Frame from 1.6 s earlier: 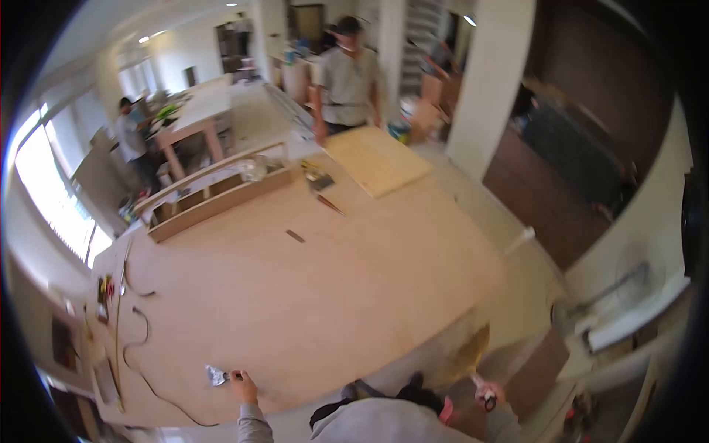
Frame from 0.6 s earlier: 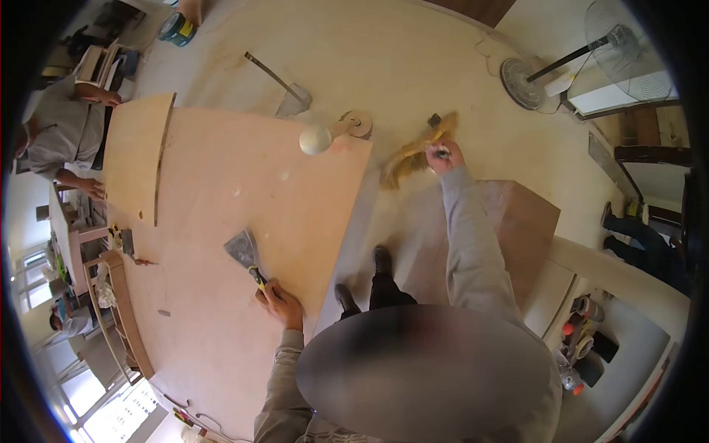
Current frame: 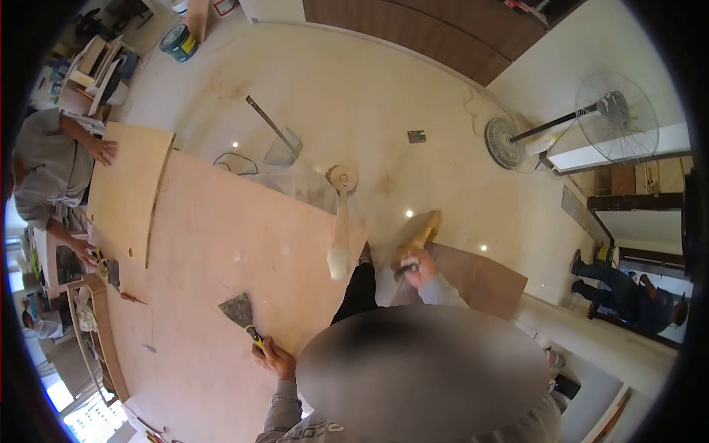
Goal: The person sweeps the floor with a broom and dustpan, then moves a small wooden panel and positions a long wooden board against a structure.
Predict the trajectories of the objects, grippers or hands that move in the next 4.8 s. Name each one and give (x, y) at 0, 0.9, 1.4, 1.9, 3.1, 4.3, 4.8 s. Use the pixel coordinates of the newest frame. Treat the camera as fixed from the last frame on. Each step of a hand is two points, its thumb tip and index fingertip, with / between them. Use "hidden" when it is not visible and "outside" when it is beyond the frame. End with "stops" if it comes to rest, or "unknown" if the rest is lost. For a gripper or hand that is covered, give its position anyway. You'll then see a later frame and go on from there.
straw broom with white handle: (420, 241) (467, 134) (493, 108) (472, 92) (431, 92) (419, 126) (426, 68)
long-handled mop with round head: (341, 221) (341, 221) (366, 176) (428, 244) (426, 334) (425, 300) (418, 300)
left hand: (271, 344)/(268, 338) (269, 337)/(250, 330) (389, 174)/(383, 179) (480, 260)/(489, 287) (473, 385)/(469, 375) (498, 301)/(488, 309) (469, 253)/(454, 264)
right hand: (413, 250)/(415, 252) (531, 179)/(528, 181) (523, 134)/(525, 135) (510, 113)/(513, 115) (482, 87)/(481, 87) (461, 125)/(460, 125) (491, 70)/(482, 71)

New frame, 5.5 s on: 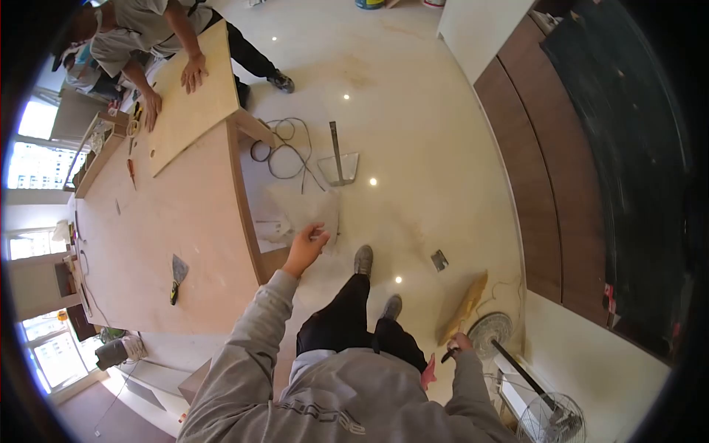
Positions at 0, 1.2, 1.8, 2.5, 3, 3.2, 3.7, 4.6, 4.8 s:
straw broom with white handle: (464, 316) (463, 190) (448, 189) (450, 212) (420, 241) (403, 265) (422, 264) (387, 297) (389, 280)
metal dustpan with long handle: (338, 167) (348, 161) (374, 234) (357, 268) (364, 262) (364, 262) (362, 267) (343, 284) (339, 295)
left hand: (328, 235)/(323, 226) (354, 159)/(351, 159) (367, 257)/(363, 256) (362, 294)/(358, 293) (376, 281)/(372, 281) (382, 278)/(379, 277) (376, 291)/(371, 290) (350, 317)/(346, 316) (347, 322)/(342, 322)
right hand: (454, 334)/(456, 336) (477, 268)/(478, 263) (458, 235)/(459, 222) (490, 283)/(492, 265) (431, 310)/(439, 294) (434, 334)/(438, 316) (462, 351)/(467, 332) (442, 379)/(444, 361) (422, 354)/(425, 335)

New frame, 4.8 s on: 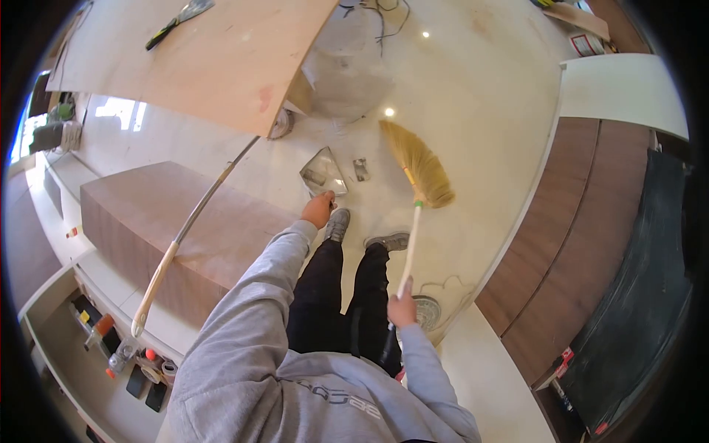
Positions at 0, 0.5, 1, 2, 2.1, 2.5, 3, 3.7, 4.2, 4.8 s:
straw broom with white handle: (418, 190) (349, 224) (377, 204) (363, 173) (358, 164) (352, 208) (330, 184) (354, 232) (355, 225) (403, 288)
metal dustpan with long handle: (322, 175) (311, 182) (289, 196) (281, 209) (286, 212) (292, 221) (298, 244) (341, 265) (352, 278) (369, 289)
small gray square scrap: (361, 169) (333, 176) (318, 191) (318, 191) (318, 191) (319, 204) (321, 221) (347, 242) (363, 254) (373, 267)
left hand: (335, 204)/(330, 200) (326, 206)/(325, 203) (312, 216)/(310, 214) (300, 222)/(296, 222) (307, 219)/(302, 219) (321, 225)/(317, 225) (320, 263)/(317, 265) (360, 257)/(357, 261) (372, 279)/(368, 282) (383, 295)/(379, 296)
right hand: (397, 296)/(413, 277) (395, 357)/(404, 332) (379, 300)/(393, 280) (437, 283)/(440, 254) (419, 257)/(421, 230) (436, 284)/(436, 262) (458, 251)/(446, 218) (447, 247)/(431, 230) (475, 250)/(456, 230) (497, 310)/(489, 287)

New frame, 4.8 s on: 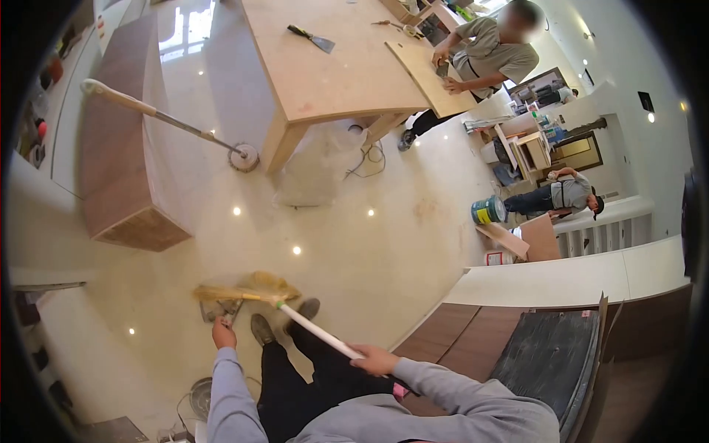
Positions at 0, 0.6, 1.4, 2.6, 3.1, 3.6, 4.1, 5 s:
straw broom with white handle: (271, 299) (266, 297) (389, 284) (429, 260) (448, 228) (462, 170) (446, 159) (442, 159)
metal dustpan with long handle: (220, 309) (219, 323) (247, 315) (420, 180) (424, 145) (415, 142) (419, 163) (403, 173)
small gray square scrap: (229, 305) (228, 323) (252, 307) (396, 201) (407, 172) (398, 171) (402, 185) hidden
left hand: (229, 324)/(225, 322) (228, 339)/(225, 338) (231, 340)/(227, 340) (403, 179)/(397, 175) (412, 152)/(408, 148) (404, 148)/(402, 145) (403, 184)/(405, 181) (412, 217)/(413, 215)
right hand: (354, 363)/(349, 342) (310, 361)/(304, 341) (418, 336)/(415, 330) (447, 301)/(445, 305) (475, 271)/(473, 273) (491, 215)/(488, 217) (476, 190)/(476, 192) (460, 184)/(460, 184)

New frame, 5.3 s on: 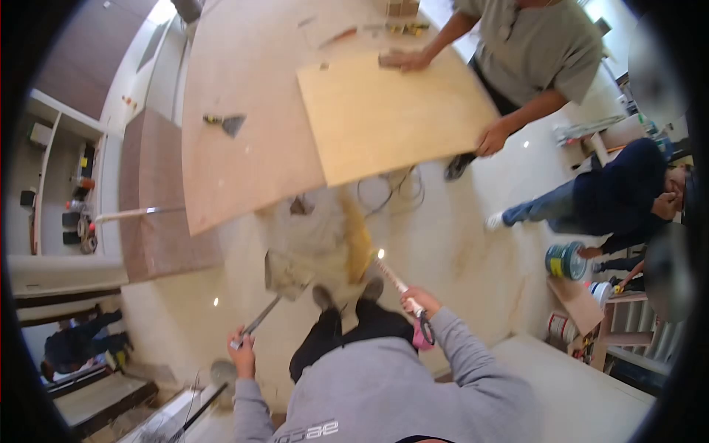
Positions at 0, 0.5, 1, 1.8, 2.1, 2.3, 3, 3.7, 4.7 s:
straw broom with white handle: (368, 253) (404, 233) (347, 227) (458, 202) (425, 210) (415, 221) (423, 221) (406, 238) (459, 229)
metal dustpan with long handle: (285, 277) (262, 277) (246, 266) (287, 248) (304, 245) (307, 248) (297, 247) (278, 300) (316, 312)
left hand: (246, 336)/(239, 337) (222, 336)/(214, 336) (203, 310)/(196, 310) (221, 303)/(213, 302) (233, 299)/(224, 298) (234, 298)/(226, 296) (246, 312)/(238, 315) (256, 369)/(249, 373) (270, 391)/(265, 397)
right hand: (403, 295)/(404, 294) (417, 248)/(419, 249) (372, 271)/(374, 271) (453, 244)/(456, 240) (451, 257)/(449, 256) (446, 244)/(445, 246) (452, 277)/(452, 276) (420, 272)/(423, 274) (468, 261)/(470, 262)

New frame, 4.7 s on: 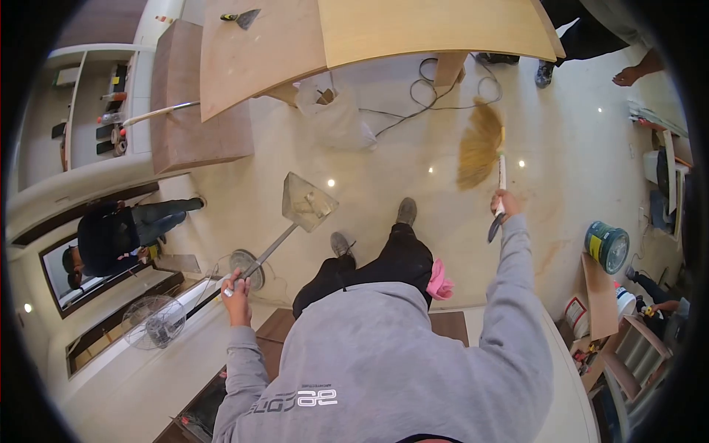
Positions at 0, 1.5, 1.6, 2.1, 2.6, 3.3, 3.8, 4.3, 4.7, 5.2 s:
straw broom with white handle: (493, 150) (424, 173) (442, 170) (571, 153) (535, 172) (589, 223) (524, 292) (595, 189) (624, 212) (578, 314)
metal dustpan with long handle: (306, 205) (355, 172) (367, 172) (444, 177) (490, 168) (518, 168) (546, 161) (561, 143) (571, 143) (585, 170)
left hand: (241, 281)/(232, 287) (262, 210)/(251, 211) (271, 210)/(260, 211) (342, 216)/(331, 218) (395, 195)/(386, 195) (448, 165)/(443, 161) (498, 140)/(498, 134) (526, 118)/(527, 110) (540, 109)/(543, 101) (564, 140)/(568, 133)
right hand: (495, 191)/(498, 193) (453, 224)/(449, 226) (470, 208)/(466, 208) (564, 182)/(563, 184) (530, 229)/(528, 228) (550, 306)/(549, 302) (505, 310)/(506, 312) (591, 190)/(591, 191) (600, 265)/(599, 272) (560, 324)/(560, 328)

